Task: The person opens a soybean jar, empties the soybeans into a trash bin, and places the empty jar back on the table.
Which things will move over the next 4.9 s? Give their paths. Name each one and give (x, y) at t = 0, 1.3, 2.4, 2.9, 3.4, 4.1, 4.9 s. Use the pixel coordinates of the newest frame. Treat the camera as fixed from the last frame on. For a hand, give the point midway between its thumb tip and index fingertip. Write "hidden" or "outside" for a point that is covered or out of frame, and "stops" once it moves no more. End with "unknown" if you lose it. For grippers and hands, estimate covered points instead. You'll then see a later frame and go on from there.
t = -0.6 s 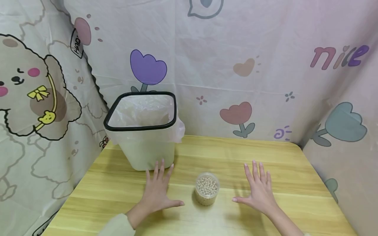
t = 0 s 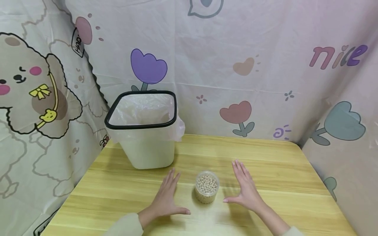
left hand: (181, 193) (202, 188) (204, 186) stops
right hand: (226, 184) (201, 184) (201, 181) (202, 183) (208, 184) (202, 182) (206, 183)

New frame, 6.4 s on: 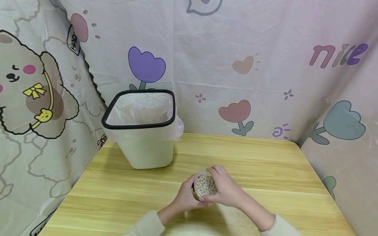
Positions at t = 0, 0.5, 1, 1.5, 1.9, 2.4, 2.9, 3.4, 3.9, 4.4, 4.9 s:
clear plastic jar: (204, 187) (204, 188) (203, 190) (195, 186) (188, 182) (177, 175) (167, 165) (160, 152) (153, 134) (144, 116) (137, 108)
clear round jar lid: (207, 185) (206, 186) (208, 184) (219, 177) (224, 179) (226, 183) (226, 188) (225, 193) stops
soybeans: (205, 186) (204, 188) (204, 189) (195, 185) (188, 180) (177, 174) (167, 163) (160, 151) (153, 133) (143, 115) (136, 108)
left hand: (205, 189) (204, 190) (204, 194) (195, 188) (187, 183) (173, 177) (163, 168) (156, 154) (150, 135) (139, 113) (133, 103)
right hand: (200, 186) (199, 186) (204, 184) (214, 179) (218, 181) (221, 185) (221, 191) (221, 196) (221, 193) (215, 174) (203, 154)

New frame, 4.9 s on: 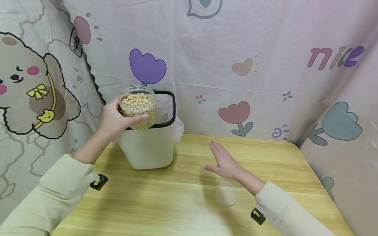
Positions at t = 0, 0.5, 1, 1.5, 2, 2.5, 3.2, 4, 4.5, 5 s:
clear plastic jar: (138, 108) (136, 107) (138, 107) (137, 106) (140, 107) (143, 108) (145, 109) (149, 108) stops
soybeans: (138, 108) (136, 107) (138, 107) (137, 107) (140, 108) (142, 109) (145, 113) (149, 113) stops
left hand: (134, 104) (131, 103) (133, 104) (133, 104) (135, 107) (136, 108) (136, 113) (137, 108) stops
right hand: (203, 154) (193, 138) (181, 125) (167, 121) (162, 117) stops

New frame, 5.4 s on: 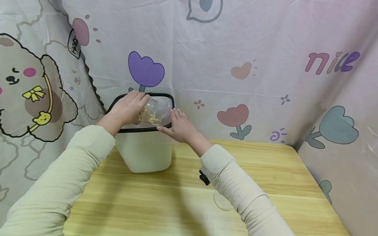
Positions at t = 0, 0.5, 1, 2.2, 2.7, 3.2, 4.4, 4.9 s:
clear plastic jar: (150, 111) (151, 111) (151, 110) (147, 108) (149, 106) (148, 109) (139, 99) (138, 94)
left hand: (138, 110) (140, 110) (146, 102) (150, 102) (145, 101) (143, 100) (132, 99) (133, 96)

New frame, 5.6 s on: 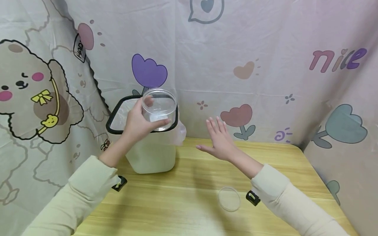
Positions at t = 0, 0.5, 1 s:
clear plastic jar: (159, 109) (177, 128) hidden
left hand: (156, 109) (173, 129) unknown

